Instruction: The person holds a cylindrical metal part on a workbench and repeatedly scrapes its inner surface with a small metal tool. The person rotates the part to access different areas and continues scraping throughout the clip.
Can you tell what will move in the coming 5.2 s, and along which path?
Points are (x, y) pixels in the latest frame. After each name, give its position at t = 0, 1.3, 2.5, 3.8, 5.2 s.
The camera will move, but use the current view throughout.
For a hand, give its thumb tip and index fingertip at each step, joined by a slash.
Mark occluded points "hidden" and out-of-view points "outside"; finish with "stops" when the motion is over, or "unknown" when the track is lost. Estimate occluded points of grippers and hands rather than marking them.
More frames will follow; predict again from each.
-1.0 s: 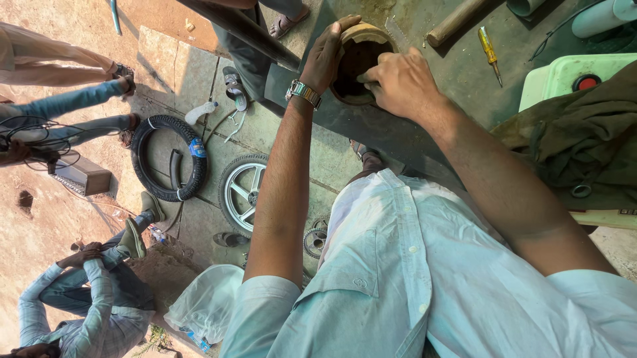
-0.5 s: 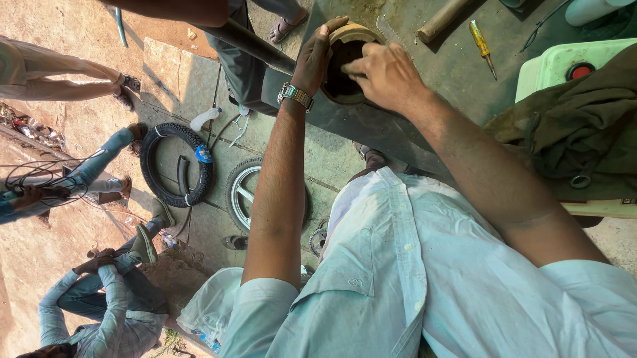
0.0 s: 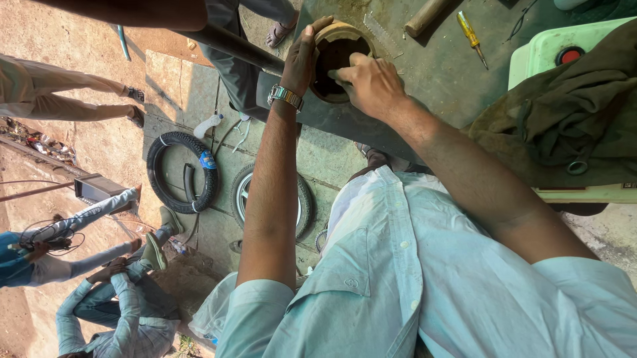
cylindrical metal housing: (340, 62) (341, 60) (353, 49) (358, 59) (356, 51)
small metal scraper: (334, 75) (355, 48) (367, 39) hidden hidden
left hand: (309, 24)/(333, 12) (313, 18)/(335, 8) (324, 16)/(334, 16) (327, 30)/(337, 23) (326, 29)/(336, 21)
right hand: (345, 83)/(338, 72) (352, 66)/(348, 50) (379, 57)/(375, 44) (352, 26)/(356, 28) (365, 25)/(373, 29)

